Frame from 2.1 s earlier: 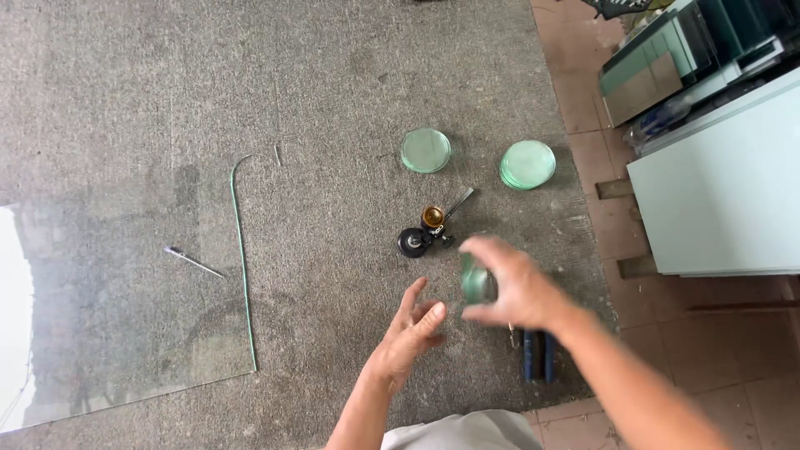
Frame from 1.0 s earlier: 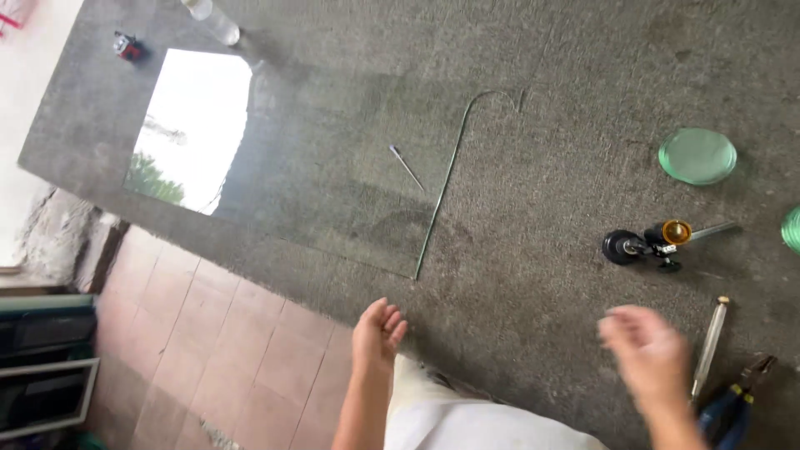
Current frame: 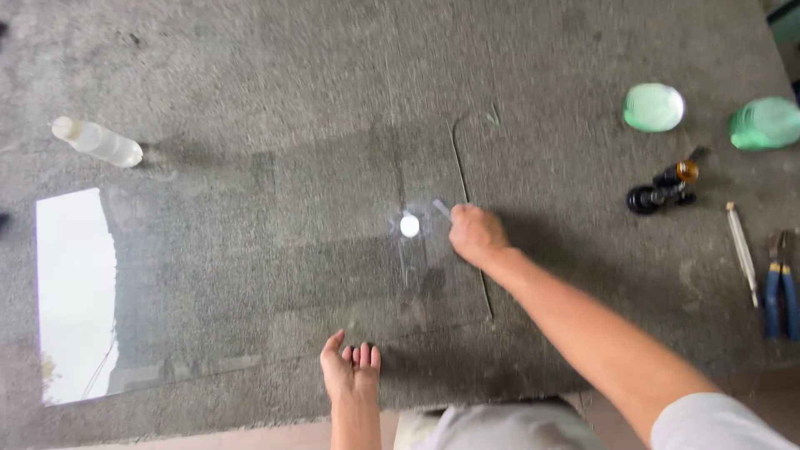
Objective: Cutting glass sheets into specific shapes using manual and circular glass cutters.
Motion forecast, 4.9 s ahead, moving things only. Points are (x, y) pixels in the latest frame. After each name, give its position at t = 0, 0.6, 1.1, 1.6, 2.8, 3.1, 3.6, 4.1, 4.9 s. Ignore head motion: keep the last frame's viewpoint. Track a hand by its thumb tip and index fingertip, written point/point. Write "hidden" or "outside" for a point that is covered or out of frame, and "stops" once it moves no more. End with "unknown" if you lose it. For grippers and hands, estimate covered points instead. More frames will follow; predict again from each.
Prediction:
large clear glass sheet: (256, 256) (256, 256) (276, 239) (280, 240) (307, 296) (324, 297) (333, 304) stops
thin swab stick with purple tip: (448, 212) (553, 249) (390, 327) (390, 327) (395, 388) (420, 299) (422, 249) (430, 261) (430, 261)
pen-style glass cutter with brass end: (742, 252) (742, 252) (742, 252) (742, 252) (742, 252) (742, 252) (753, 253) (679, 276) (570, 285)
small curved glass offcut: (482, 111) (482, 111) (491, 106) (491, 108) (559, 163) (574, 176) (564, 176) (564, 176) (579, 175)
left hand: (343, 334)/(346, 350) (362, 325)/(356, 334) (314, 360)/(311, 354) (291, 341)/(303, 360) (383, 390)/(386, 389) (403, 311)/(405, 303) (405, 259)/(404, 257) (372, 340)/(344, 359) (376, 394)/(372, 400)
right hand: (459, 219)/(459, 228) (547, 259)/(546, 257) (482, 284)/(493, 270) (479, 283)/(486, 283) (523, 341)/(534, 353) (559, 347)/(573, 362) (740, 273)/(762, 266) (670, 286)/(663, 288) (552, 301)/(545, 305)

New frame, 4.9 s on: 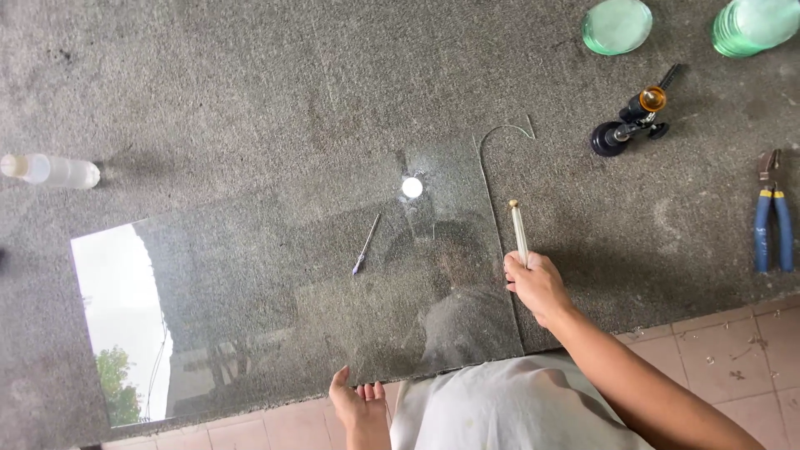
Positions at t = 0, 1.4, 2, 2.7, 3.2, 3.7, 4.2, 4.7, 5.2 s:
thin swab stick with purple tip: (366, 245) (366, 245) (366, 245) (366, 245) (366, 245) (366, 245) (369, 245) (344, 237) (340, 235)
pen-style glass cutter with brass end: (521, 244) (502, 147) (544, 141) (509, 96) (534, 102) outside (661, 307) (653, 213) (653, 213)
small curved glass offcut: (516, 125) (541, 72) (541, 72) (500, 96) (547, 91) (702, 432) hidden hidden hidden
right hand: (506, 261)/(501, 266) (509, 143)/(494, 151) (531, 163)/(535, 170) (496, 122)/(509, 117) (516, 138)/(523, 133) (682, 432)/(692, 449) (668, 326)/(673, 317) (705, 157)/(700, 135) (661, 141)/(661, 125)

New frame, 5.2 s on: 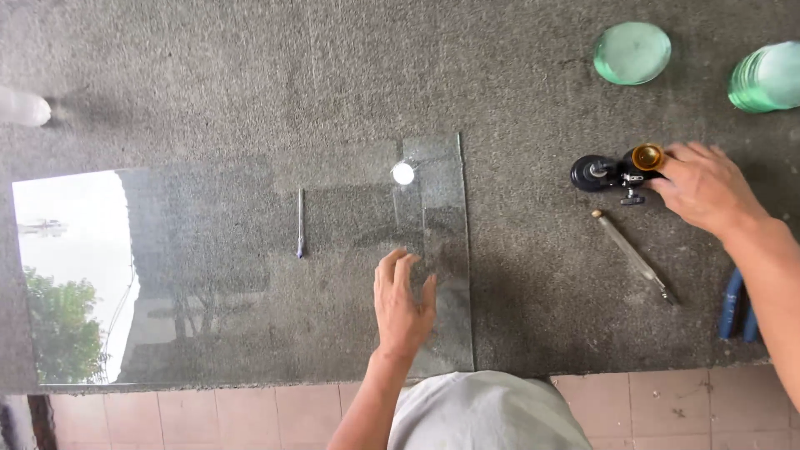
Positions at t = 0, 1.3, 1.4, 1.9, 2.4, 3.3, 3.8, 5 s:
black circular glass cutter with orange knob: (622, 170) (454, 151) (453, 153) (452, 175) (441, 244) (454, 199) (427, 114) (449, 147)
left hand: (431, 276)/(418, 259) (443, 163)/(425, 140) (445, 166)/(424, 144) (418, 169)/(424, 159) (406, 222)/(400, 225) (423, 161)/(423, 154) (423, 148)/(424, 134) (426, 173)/(427, 141)
right hand: (651, 185)/(655, 167) (503, 180)/(507, 172) (513, 180)/(518, 171) (538, 205)/(528, 194) (553, 284)/(556, 276) (566, 259)/(562, 241) (479, 83)/(484, 64) (520, 182)/(520, 184)

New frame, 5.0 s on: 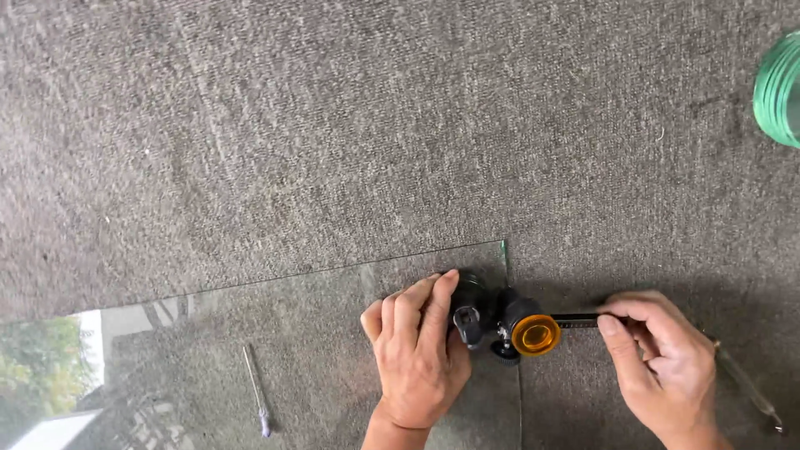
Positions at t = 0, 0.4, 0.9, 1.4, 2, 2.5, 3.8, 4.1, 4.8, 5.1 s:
thin swab stick with purple tip: (256, 390) (256, 390) (256, 390) (256, 390) (423, 288) (725, 406) hidden hidden hidden outside
black circular glass cutter with orange knob: (505, 321) (505, 322) (473, 316) (491, 313) (513, 269) stops
left hand: (452, 324)/(451, 273) (458, 327)/(452, 272) (466, 323)/(450, 270) (477, 320)/(452, 272) (451, 318)/(421, 325) (768, 430)/(754, 422) outside outside outside (368, 412)/(312, 422)
right hand: (605, 319)/(603, 316) (609, 314)/(609, 317) (458, 370)/(466, 327) (463, 298)/(498, 313) outside outside/(796, 418) (724, 253)/(709, 249) (703, 236)/(690, 245) outside (670, 444)/(655, 424)

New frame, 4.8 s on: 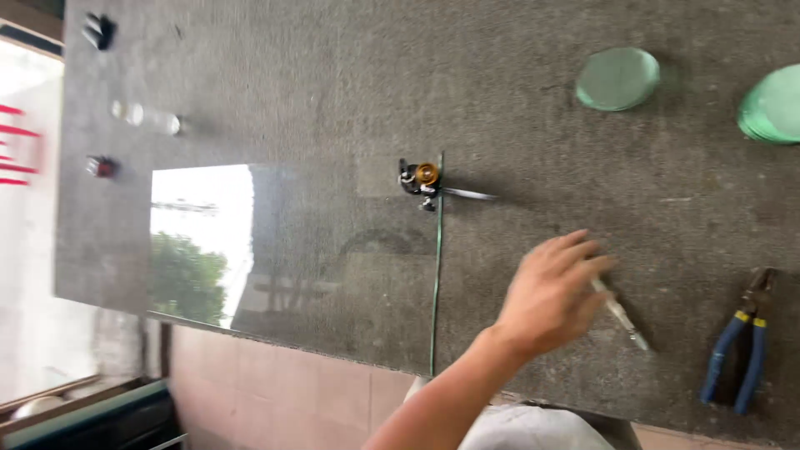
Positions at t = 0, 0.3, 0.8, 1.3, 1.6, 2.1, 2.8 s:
thin swab stick with purple tip: hidden (445, 268) (386, 226) (358, 214) (368, 218) (333, 226) (372, 152)
left hand: (607, 294)/(606, 258) (335, 239)/(308, 224) (304, 210)/(279, 204) (308, 207)/(277, 202) stops
right hand: (728, 334)/(721, 328) (487, 297)/(489, 291) (435, 247)/(437, 250) (406, 244)/(405, 248) (423, 249)/(421, 254) (399, 254)/(398, 261) (441, 133)/(446, 135)

